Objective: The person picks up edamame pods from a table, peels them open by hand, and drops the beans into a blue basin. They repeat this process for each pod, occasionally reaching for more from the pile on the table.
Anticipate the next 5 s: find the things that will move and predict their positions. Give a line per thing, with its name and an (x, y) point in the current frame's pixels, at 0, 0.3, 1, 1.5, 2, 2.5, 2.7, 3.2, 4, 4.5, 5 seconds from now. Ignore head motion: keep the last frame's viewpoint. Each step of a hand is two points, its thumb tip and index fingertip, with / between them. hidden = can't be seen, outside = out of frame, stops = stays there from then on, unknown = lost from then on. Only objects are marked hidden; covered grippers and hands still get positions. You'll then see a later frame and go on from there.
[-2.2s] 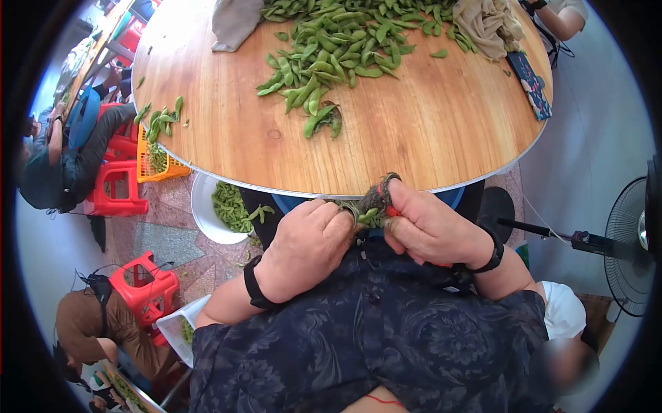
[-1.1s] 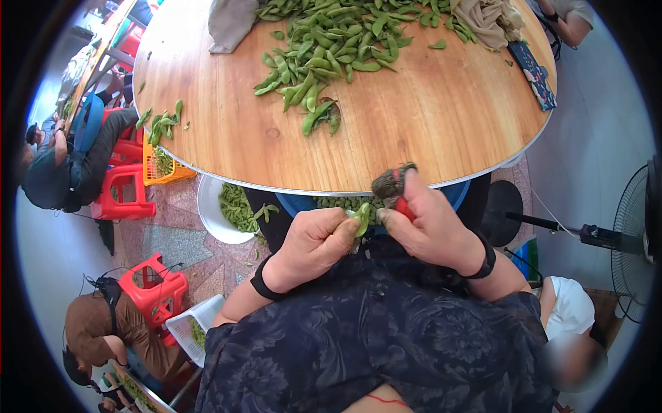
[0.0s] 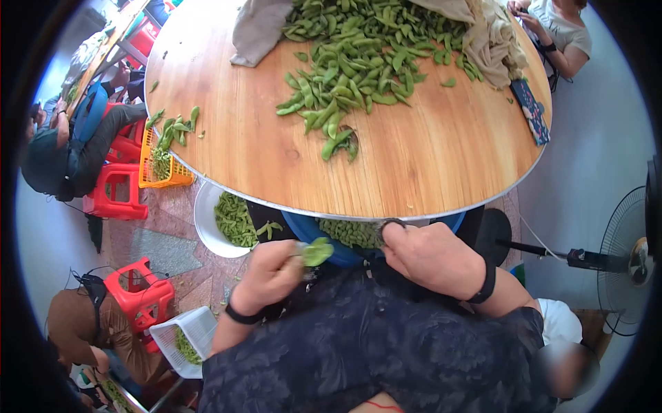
red-handled small knife: hidden hidden (399, 199) (384, 162) (389, 197) (393, 229) (391, 234) (398, 235) (420, 273) (418, 278) (432, 257)
brown-spotted edamame pod: (352, 147) (352, 147) (355, 185) (264, 178) hidden hidden hidden hidden hidden hidden hidden
green edamame pod: (332, 145) (332, 145) (332, 145) (332, 145) (338, 209) (366, 223) (371, 232) (379, 235) (384, 237) (386, 233) (380, 210)
left hand: (301, 259)/(298, 267) (222, 239)/(219, 239) (342, 218)/(356, 226) (259, 197)/(284, 210) (297, 216)/(313, 218) (365, 236)/(359, 240) (368, 245)/(351, 248) (374, 249)/(360, 248) (363, 237)/(356, 248) (377, 243)/(364, 237) (365, 207)/(374, 228)
right hand: (397, 247)/(402, 242) (358, 155)/(367, 133) (365, 189)/(356, 163) (363, 163)/(357, 141) (361, 202)/(347, 192) (384, 239)/(385, 228) (386, 241)/(387, 228) (392, 241)/(387, 228) (395, 234)/(386, 235) (396, 234)/(390, 237) (398, 207)/(392, 214)

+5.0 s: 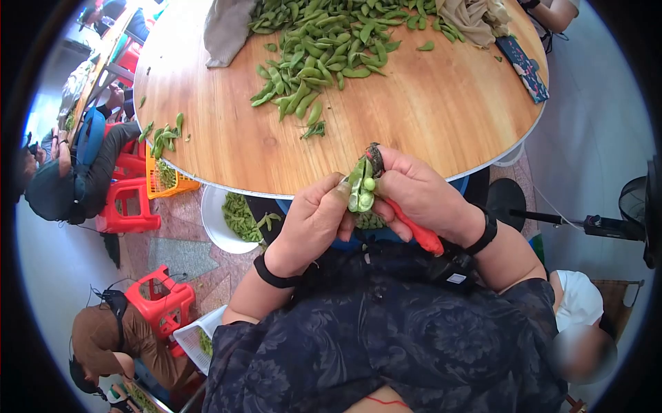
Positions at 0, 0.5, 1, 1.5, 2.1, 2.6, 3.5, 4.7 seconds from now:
red-handled small knife: (418, 231) (412, 215) (404, 197) (396, 179) (392, 175) (388, 171) (414, 238) hidden
pale green edamame pod: (316, 113) (316, 113) (316, 113) (316, 113) (303, 104) (349, 180) (365, 196) (373, 223)
left hand: (341, 184)/(355, 205) (365, 195)/(374, 199) (357, 190)/(377, 161) (342, 202)/(352, 179) (240, 222)/(238, 201) (329, 187)/(343, 208) (346, 196)/(358, 220) (369, 229)/(351, 237)
right hand: (374, 180)/(368, 188) (381, 194)/(393, 187) (382, 190)/(391, 182) (377, 179)/(384, 168) (327, 107)/(319, 91) (364, 173)/(355, 146) (367, 192)/(359, 194) (384, 217)/(394, 206)

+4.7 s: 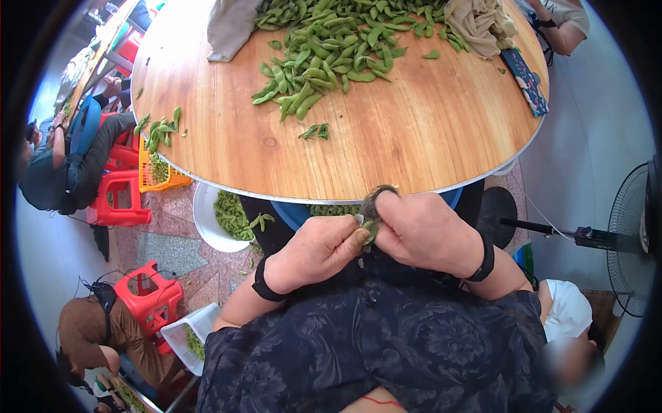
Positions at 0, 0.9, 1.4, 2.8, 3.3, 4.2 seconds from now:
red-handled small knife: hidden (438, 170) (449, 155) hidden (457, 207) (437, 242)
pale green edamame pod: (370, 229) (399, 175) (385, 138) stops
green edamame pod: hidden hidden hidden hidden (401, 156) (392, 191)
green edamame pod: hidden hidden hidden hidden (387, 149) (378, 194)
green edamame pod: hidden hidden hidden hidden (381, 169) (374, 227)
left hand: (367, 235)/(348, 242) (372, 223)/(365, 226) (418, 218)/(405, 148) (340, 124)/(382, 137) (399, 175)/(391, 173) (389, 210)/(369, 210)
right hand: (383, 224)/(393, 214) (418, 166)/(415, 139) (427, 146)/(429, 122) (379, 154)/(379, 135) (419, 160)/(405, 155) (397, 190)/(389, 196)

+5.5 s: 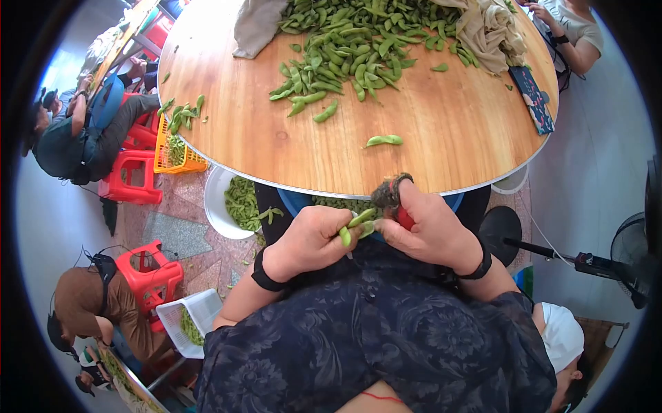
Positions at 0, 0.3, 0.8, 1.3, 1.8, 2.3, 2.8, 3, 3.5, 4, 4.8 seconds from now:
red-handled small knife: (404, 218) (409, 216) (416, 247) (419, 259) (401, 262) (386, 231) (396, 226) (400, 223) (404, 216) (405, 236) (405, 271)
green edamame pod: (362, 217) (372, 222) (373, 204) (377, 226) (367, 215) (363, 235) hidden hidden hidden hidden hidden
green edamame pod: (344, 236) (342, 242) (345, 229) (339, 237) (328, 233) (338, 238) (364, 225) (367, 225) (376, 214) (374, 222) (368, 218)
left hand: (361, 236)/(342, 236) (365, 236)/(362, 221) (370, 223)/(367, 232) (371, 244)/(364, 253) (361, 214)/(346, 223) (362, 234)/(344, 246) (364, 229)/(354, 230) (366, 232)/(360, 230) (368, 225)/(369, 235) (368, 237)/(352, 239) (364, 219)/(361, 236)
right hand: (382, 222)/(396, 208) (384, 222)/(391, 209) (398, 214)/(381, 204) (385, 222)/(374, 222) (375, 214)/(368, 218) (370, 236)/(382, 221) (369, 234)/(380, 218) (384, 226)/(392, 216) (395, 221)/(389, 204) (389, 224)/(386, 214) (380, 220)/(377, 223)

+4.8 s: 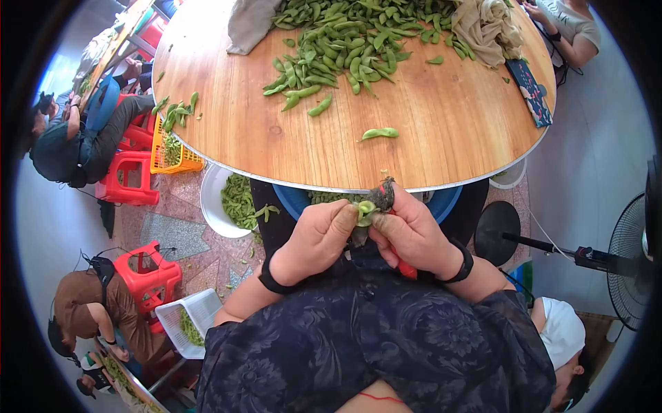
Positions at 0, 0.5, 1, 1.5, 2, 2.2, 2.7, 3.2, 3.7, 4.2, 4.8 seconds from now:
red-handled small knife: (403, 265) hidden hidden hidden (387, 207) hidden hidden hidden (391, 221) (419, 256) hidden
pale green edamame pod: (380, 133) (380, 133) (379, 132) (374, 171) (367, 210) (370, 218) (364, 216) (362, 233) (365, 211) (375, 208) (375, 207)
green edamame pod: (364, 212) (366, 237) hidden hidden hidden hidden hidden hidden hidden hidden hidden
left hand: (361, 212)/(357, 231) (355, 249)/(342, 247) (222, 204)/(203, 183) (355, 201)/(364, 216) (359, 218)/(353, 219) (364, 226)/(362, 228) (375, 237)/(350, 204) (376, 251)/(350, 235) (360, 220)/(351, 232) (363, 227)/(372, 227) (365, 224)/(365, 225)
right hand: (376, 214)/(373, 217) (380, 221)/(388, 214) (400, 131)/(399, 113) (376, 208)/(361, 189) (381, 212)/(381, 199) (380, 220)/(375, 204) (380, 217)/(385, 203) (372, 240)/(379, 225) (369, 227)/(383, 215) (385, 214)/(382, 218) (379, 220)/(389, 211)

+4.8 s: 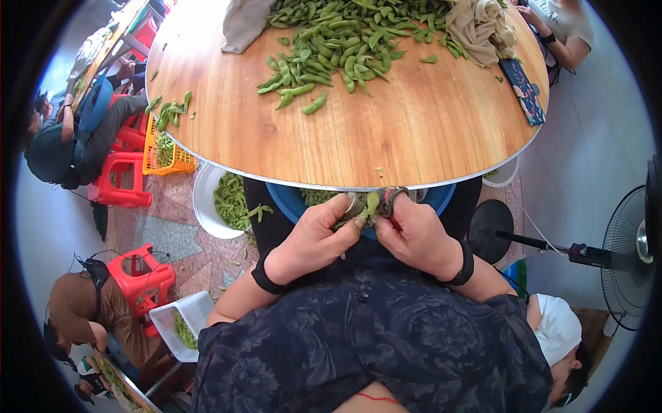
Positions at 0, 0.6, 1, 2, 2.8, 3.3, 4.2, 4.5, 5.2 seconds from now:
red-handled small knife: hidden hidden hidden (359, 160) (400, 245) (382, 251) (389, 259) (389, 259) hidden
pale green edamame pod: (370, 204) (352, 206) (355, 199) hidden hidden hidden hidden hidden hidden
green edamame pod: (314, 104) (314, 104) (314, 104) (337, 151) (355, 209) (354, 203) (350, 218) (353, 221) (330, 223)
left hand: (360, 221)/(361, 223) (354, 226)/(375, 214) (353, 215)/(366, 211) (318, 172)/(336, 170) (341, 225)/(336, 225) (347, 215)/(328, 215) (345, 225)/(331, 226) (342, 217)/(338, 235) (324, 229)/(309, 238)
right hand: (375, 218)/(384, 209) (369, 227)/(382, 222) (378, 207)/(390, 196) (327, 143)/(329, 124) (360, 207)/(352, 206) (351, 204)/(347, 207) (354, 214)/(351, 222) (360, 214)/(354, 222) (379, 224)/(388, 216)

